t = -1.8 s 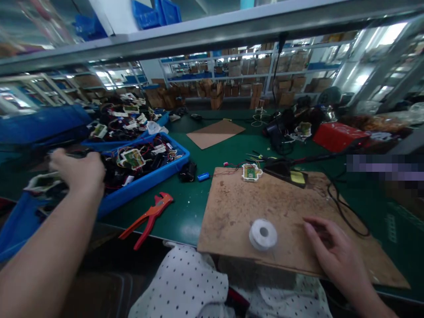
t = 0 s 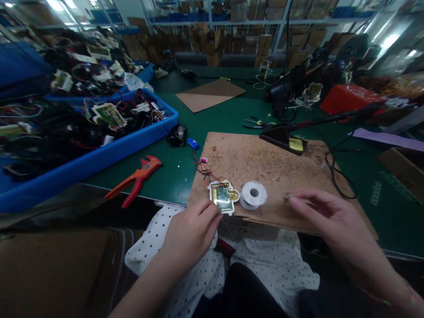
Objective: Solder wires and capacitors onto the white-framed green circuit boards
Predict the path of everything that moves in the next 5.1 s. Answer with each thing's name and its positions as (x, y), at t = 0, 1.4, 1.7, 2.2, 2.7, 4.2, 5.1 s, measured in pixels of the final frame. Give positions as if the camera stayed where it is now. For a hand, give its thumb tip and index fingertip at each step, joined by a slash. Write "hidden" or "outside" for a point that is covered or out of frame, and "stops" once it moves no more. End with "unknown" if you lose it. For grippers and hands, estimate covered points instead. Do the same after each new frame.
tiny green circuit board: (287, 199) (247, 196) stops
left hand: (217, 216)/(218, 217) (233, 194)/(230, 189) (232, 190)/(233, 189) (235, 186)/(236, 190) (236, 190)/(237, 191) (236, 193)/(234, 194) (239, 196)/(237, 196)
right hand: (291, 199)/(290, 199) (262, 183)/(265, 177) (283, 175)/(289, 170) (287, 175)/(292, 172) (286, 176)/(291, 173) (287, 178)/(292, 177) (283, 180)/(286, 176)

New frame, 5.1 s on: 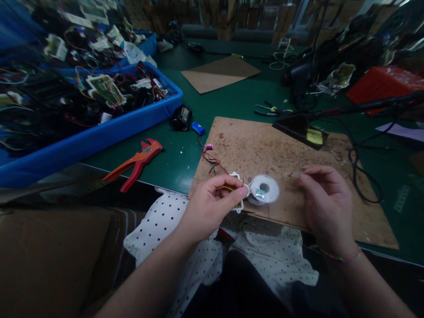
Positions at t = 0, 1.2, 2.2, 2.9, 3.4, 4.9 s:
white-framed green circuit board with wires: (229, 191) (228, 188) (230, 185) stops
black and red soldering iron: (363, 107) (363, 107) (363, 107) (363, 107) (359, 106) (319, 185)
left hand: (249, 191)/(247, 191) (249, 200)/(250, 202) (250, 203)/(251, 207) stops
right hand: (301, 176)/(306, 173) (261, 193)/(260, 181) (264, 193)/(265, 180) (348, 135)/(358, 125) (321, 108)/(325, 110) (320, 179)/(312, 188)

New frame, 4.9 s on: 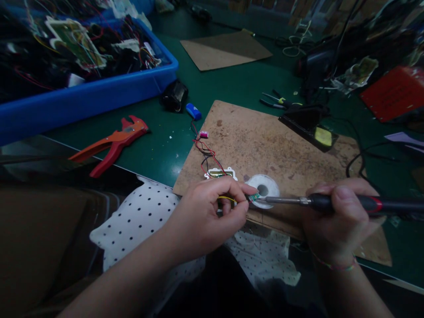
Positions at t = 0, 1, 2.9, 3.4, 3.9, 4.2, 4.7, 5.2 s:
white-framed green circuit board with wires: (221, 181) (222, 182) (221, 181) (221, 182) (221, 182) (221, 182) (221, 193) (223, 192)
black and red soldering iron: (348, 204) (334, 198) (329, 199) (332, 199) (336, 199) (296, 195) (299, 198) (302, 198)
left hand: (243, 205)/(243, 211) (243, 205)/(241, 211) (242, 205)/(241, 213) (242, 207)/(241, 213) (242, 207)/(241, 211) (244, 205)/(243, 212) (220, 194)/(211, 167) (240, 193)/(246, 189)
right hand: (335, 189)/(322, 199) (323, 185)/(315, 194) (324, 187)/(317, 199) unknown

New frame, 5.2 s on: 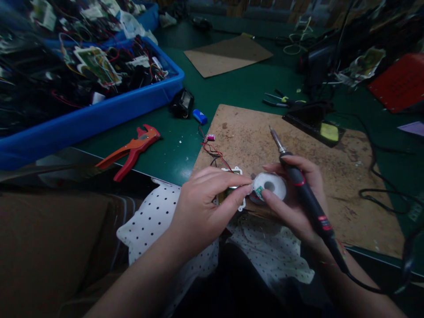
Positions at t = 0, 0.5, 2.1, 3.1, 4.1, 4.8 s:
black and red soldering iron: (302, 188) (302, 188) hidden (342, 193) (340, 192) (350, 192)
left hand: (248, 189)/(253, 185) (252, 194)/(253, 195) (253, 195)/(257, 200) stops

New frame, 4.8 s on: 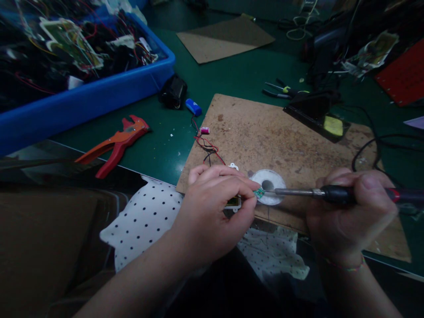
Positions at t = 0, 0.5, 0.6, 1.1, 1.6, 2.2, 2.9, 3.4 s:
white-framed green circuit board with wires: (231, 195) (231, 195) (231, 195) (226, 195) (219, 192) (216, 194) (215, 195) (219, 195)
black and red soldering iron: (361, 195) (340, 198) (320, 194) (307, 186) (300, 186) (292, 188) (294, 188) (304, 190)
left hand: (249, 196)/(255, 204) (248, 197)/(255, 203) (249, 196)/(255, 204) (245, 204)/(249, 185) (229, 196)/(228, 191) (213, 206)/(215, 209) (221, 198)/(228, 196) (245, 195)/(246, 197)
right hand: (354, 181)/(346, 193) (303, 189)/(325, 163) (275, 196)/(306, 162) (262, 198)/(289, 152) (258, 198)/(285, 154) (258, 199)/(278, 157) (257, 200)/(281, 157) (260, 198)/(285, 156)

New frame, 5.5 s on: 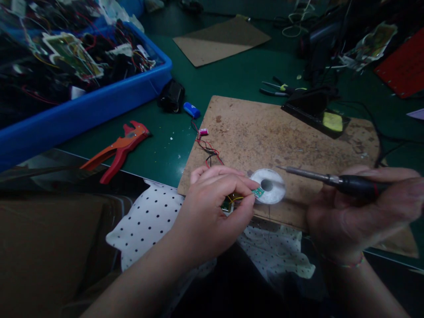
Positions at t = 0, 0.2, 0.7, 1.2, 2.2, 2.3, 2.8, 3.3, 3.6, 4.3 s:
white-framed green circuit board with wires: (230, 200) (230, 200) (230, 201) (231, 201) (231, 202) (231, 202) (231, 202) (232, 201) (231, 201) (218, 195)
black and red soldering iron: hidden (362, 196) (346, 198) (345, 197) (345, 197) (344, 197) (358, 197) (320, 190) (301, 186) (300, 189)
left hand: (248, 195)/(252, 202) (248, 194)/(253, 202) (249, 195)/(253, 202) (248, 194)/(253, 202) (248, 194)/(253, 202) (248, 194)/(253, 201) (248, 195)/(253, 203) (248, 194)/(252, 202) (248, 194)/(253, 203) (220, 201)/(220, 195)

